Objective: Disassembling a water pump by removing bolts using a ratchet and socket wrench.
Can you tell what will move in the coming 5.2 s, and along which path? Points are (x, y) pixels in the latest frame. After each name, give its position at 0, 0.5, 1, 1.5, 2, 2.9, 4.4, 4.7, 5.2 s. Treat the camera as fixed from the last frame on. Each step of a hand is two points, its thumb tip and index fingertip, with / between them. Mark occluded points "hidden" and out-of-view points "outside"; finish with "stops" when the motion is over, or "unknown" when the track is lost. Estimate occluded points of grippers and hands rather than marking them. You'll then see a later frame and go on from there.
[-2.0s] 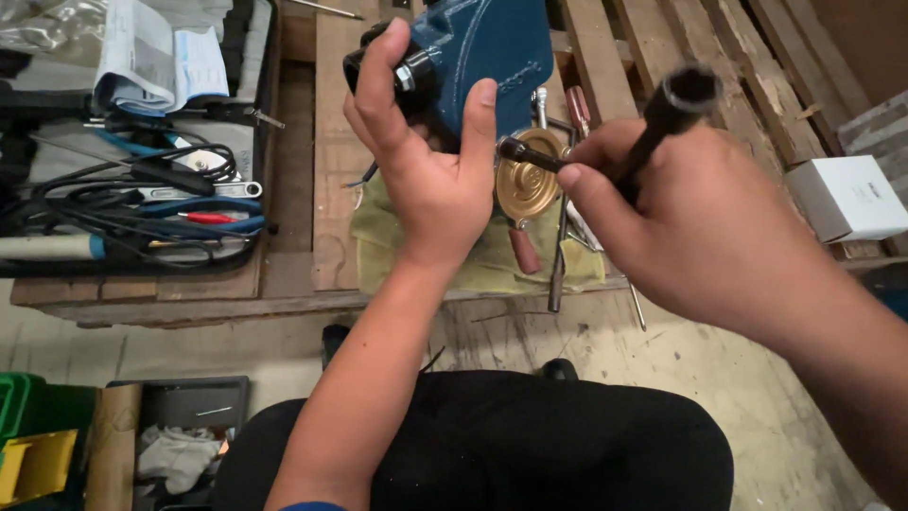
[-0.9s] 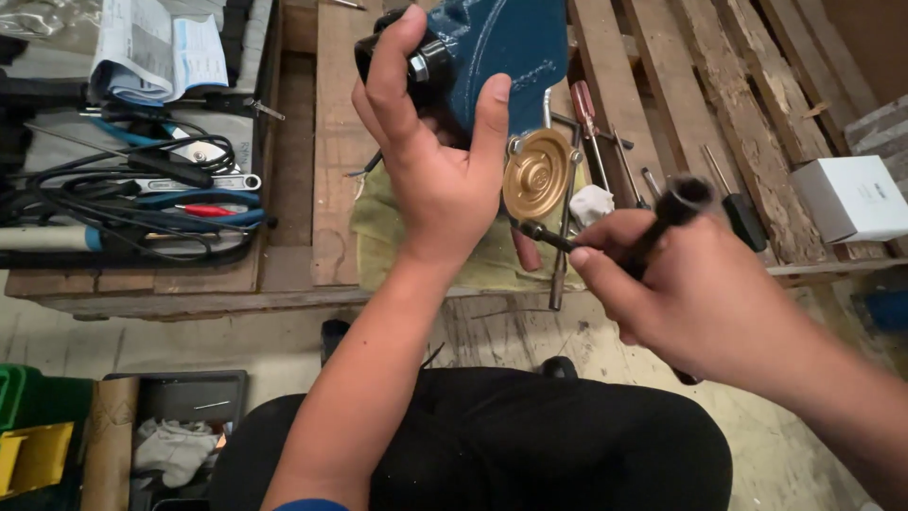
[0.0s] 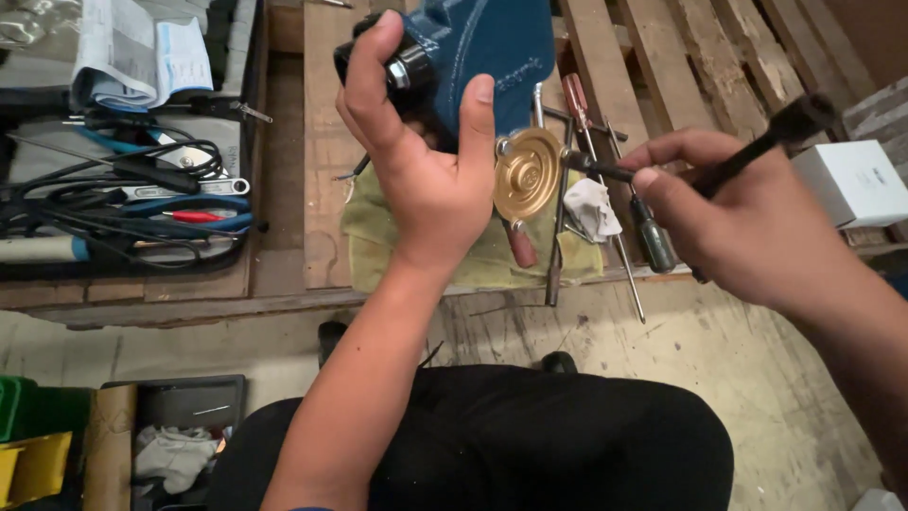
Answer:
blue water pump with brass cover: (475, 82) (472, 84) (454, 82) (452, 85) (475, 97) (471, 98) (530, 115) (512, 111) (494, 109)
black Y-shaped socket wrench: (695, 187) (685, 148) (689, 187) (682, 166) (673, 210) (681, 193) (699, 234) (693, 210) (673, 218)
small silver bolt: (516, 226) (529, 219) (500, 228) (502, 226) (513, 238) (511, 232) hidden (541, 249) (526, 248)
left hand: (475, 87)/(391, 35) (483, 100)/(410, 58) (441, 79)/(360, 32) (440, 78)/(354, 37) (474, 103)/(398, 50) (473, 93)/(398, 50) (550, 133)/(513, 80) (521, 124)/(471, 81) (493, 117)/(430, 71)
right hand: (638, 184)/(621, 180) (621, 137)/(645, 177) (623, 172)/(647, 172) (624, 145)/(638, 194) (670, 186)/(617, 179) (621, 163)/(639, 209) (660, 192)/(633, 226) (636, 173)/(622, 210) (646, 236)/(608, 210)

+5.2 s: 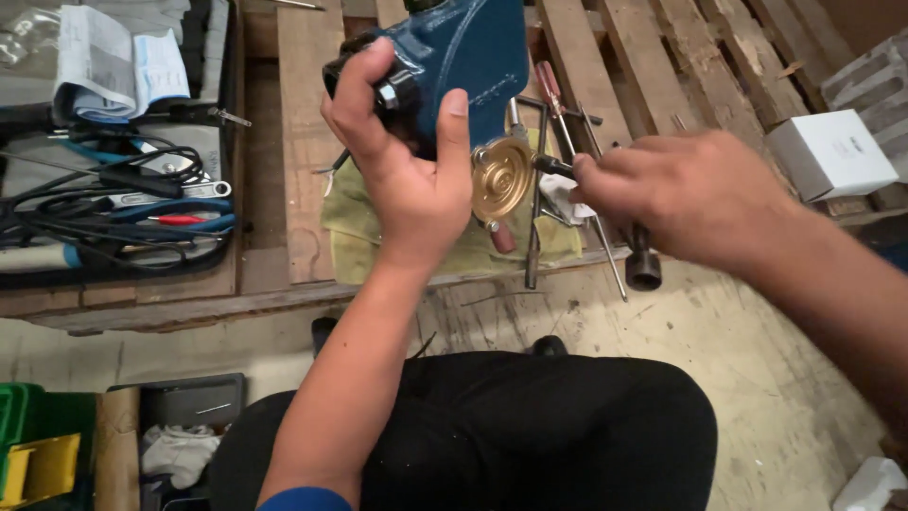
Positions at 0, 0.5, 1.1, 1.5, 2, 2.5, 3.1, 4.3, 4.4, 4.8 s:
blue water pump with brass cover: (451, 94) (448, 93) (450, 100) (473, 99) (492, 112) (480, 105) (449, 93) (428, 98) stops
black Y-shaped socket wrench: (641, 192) (651, 192) (644, 181) (649, 209) (695, 208) (625, 216) (645, 221) (582, 300) (601, 305) (591, 195)
small silver bolt: (492, 226) (494, 227) (491, 227) (494, 230) (498, 234) (502, 239) (480, 229) (479, 229) (471, 229) (467, 227)
left hand: (452, 102)/(385, 60) (456, 102)/(393, 63) (462, 107)/(397, 71) (485, 116)/(429, 76) (522, 132)/(494, 105) (491, 117)/(443, 79) (450, 96)/(384, 52) (434, 98)/(360, 59) (435, 98)/(366, 59) (426, 90)/(354, 53)
right hand: (619, 212)/(578, 188) (599, 164)/(596, 192) (585, 167)/(585, 188) (600, 232)/(586, 190) (630, 191)/(620, 208) (565, 186)/(559, 215) (610, 183)/(532, 168) (553, 291)/(495, 255) (573, 286)/(501, 264) (521, 178)/(513, 166)

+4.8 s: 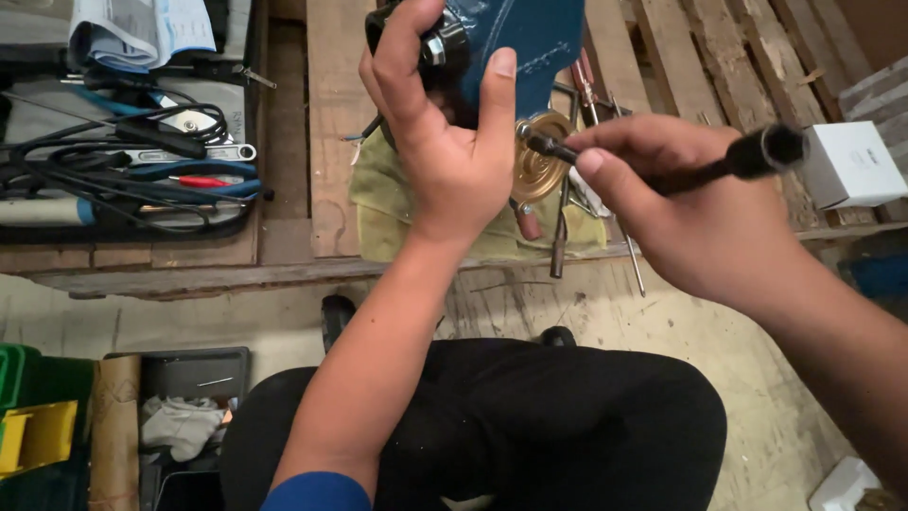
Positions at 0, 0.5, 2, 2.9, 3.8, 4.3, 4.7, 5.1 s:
blue water pump with brass cover: (497, 65) (491, 65) (503, 74) (470, 67) (472, 69) (486, 77) (488, 80) (502, 79)
black Y-shaped socket wrench: (655, 185) (615, 194) (726, 187) (688, 157) (705, 163) (688, 181) (693, 170) (685, 197)
small silver bolt: (525, 209) (522, 207) (527, 211) (512, 201) (500, 204) (523, 206) (524, 207) (520, 219)
left hand: (495, 61)/(433, 13) (489, 56)/(420, 14) (502, 66)/(445, 26) (462, 60)/(387, 30) (454, 44)/(370, 3) (491, 71)/(425, 38) (493, 77)/(431, 50) (500, 84)/(441, 32)
right hand: (584, 162)/(572, 149) (629, 229)/(534, 125) (662, 161)/(637, 155) (615, 130)/(646, 170) (636, 141)/(621, 134) (638, 151)/(615, 160) (629, 143)/(611, 154) (690, 250)/(604, 165)

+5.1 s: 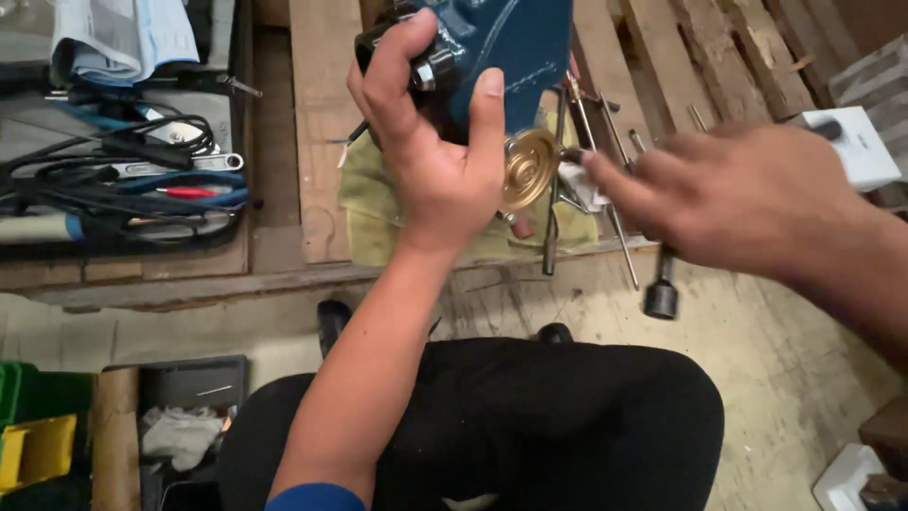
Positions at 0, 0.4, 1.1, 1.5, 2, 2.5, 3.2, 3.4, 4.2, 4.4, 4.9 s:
blue water pump with brass cover: (485, 77) (495, 82) (465, 66) (460, 70) (469, 77) (460, 55) (450, 32) (432, 29) (444, 39) (450, 40) (455, 43)
black Y-shaped socket wrench: (678, 187) (646, 181) (666, 205) (595, 253) (608, 284) (640, 186) (578, 141) (576, 145) (563, 138) stops
small silver bolt: (509, 217) (516, 222) (498, 206) (496, 205) (495, 211) (494, 203) (490, 184) (483, 178) (489, 188) (494, 194) (498, 198)
left hand: (484, 82)/(422, 31) (503, 84)/(453, 39) (449, 56)/(374, 17) (450, 55)/(364, 14) (463, 66)/(401, 26) (439, 52)/(364, 3) (413, 27)/outside (392, 23)/outside (430, 38)/outside (436, 41)/outside (447, 45)/outside
right hand: (685, 241)/(596, 159) (575, 160)/(559, 160) (588, 196)/(556, 152) (536, 238)/(524, 219) (594, 298)/(572, 269) (627, 202)/(614, 169) (585, 156)/(558, 124) (594, 140)/(578, 118) (503, 201)/(494, 182) (496, 200)/(515, 192) (493, 202)/(518, 208)

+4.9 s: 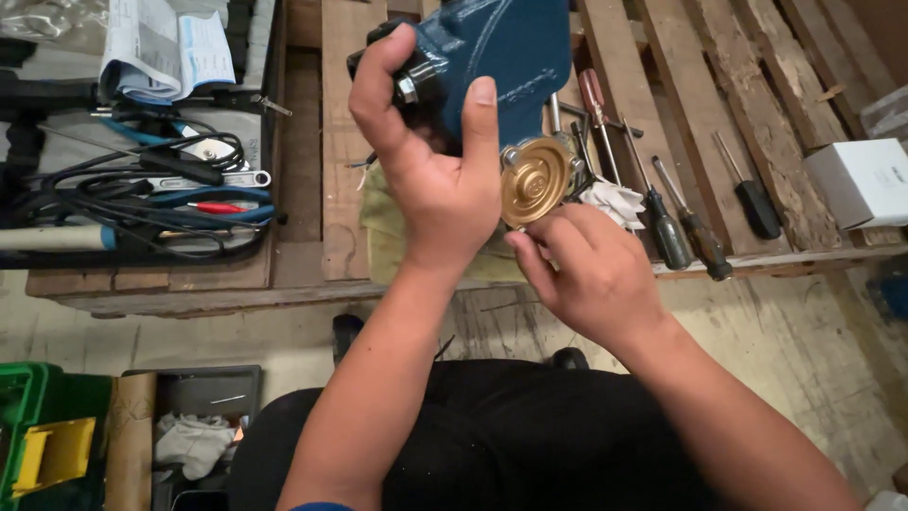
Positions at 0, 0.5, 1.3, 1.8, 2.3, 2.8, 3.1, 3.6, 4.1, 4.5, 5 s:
blue water pump with brass cover: (487, 88) (477, 85) (471, 88) (473, 90) (460, 86) (457, 87) (472, 88) (482, 86) (473, 86) (457, 86) (473, 84)
small silver bolt: (521, 233) (516, 226) (507, 230) (507, 227) (504, 221) (506, 226) (515, 221) (518, 225) (516, 227) (553, 241) (501, 240)
left hand: (478, 89)/(402, 44) (463, 84)/(386, 40) (461, 88)/(384, 44) (463, 87)/(385, 45) (444, 79)/(364, 42) (440, 80)/(364, 47) (458, 84)/(383, 44) (468, 82)/(393, 46) (459, 79)/(382, 45) (436, 71)/(352, 39) (450, 75)/(370, 42)
right hand: (516, 237)/(541, 244) (517, 232)/(542, 243) (514, 230)/(539, 252) (505, 235)/(537, 247) (498, 228)/(541, 235) (517, 240)/(501, 203) (511, 227)/(545, 236) (496, 236)/(545, 207) (527, 245)/(534, 233) (568, 245)/(564, 246) (536, 234)/(524, 225)

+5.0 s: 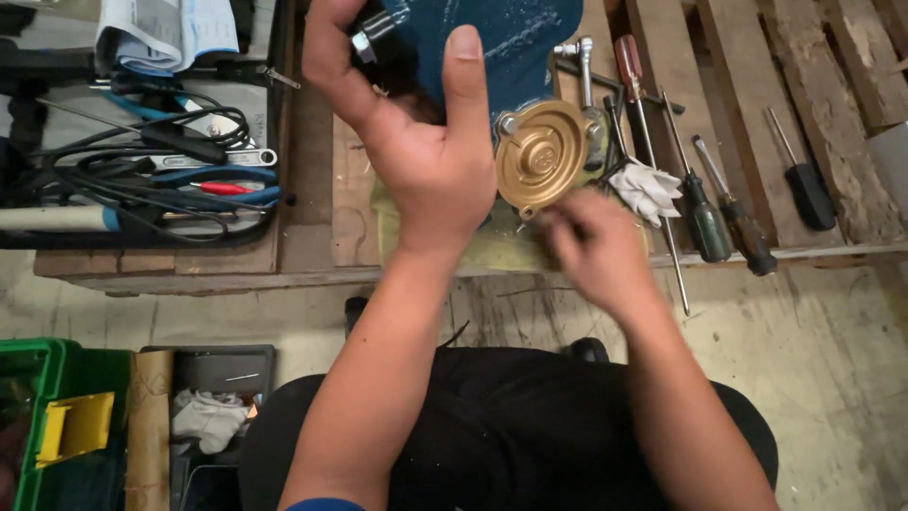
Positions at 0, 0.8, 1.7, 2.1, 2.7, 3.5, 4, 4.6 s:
blue water pump with brass cover: (482, 57) (479, 55) (476, 57) (474, 52) (442, 47) (476, 52) (493, 49) (487, 43)
black Y-shaped socket wrench: (624, 158) hidden hidden hidden hidden (631, 159) (627, 156) (659, 145)
left hand: (456, 45)/(360, 6) (467, 50)/(390, 2) (464, 54)/(381, 5) (459, 47)/outside (422, 41)/outside (466, 56)/(379, 3) (472, 49)/outside (472, 50)/outside
right hand: (554, 223)/(542, 213) (512, 137)/(564, 151) (526, 134)/(574, 133) (551, 139)/(555, 156) (499, 132)/(541, 147) (633, 172)/(630, 150) (629, 156)/(623, 164) (655, 145)/(660, 131)

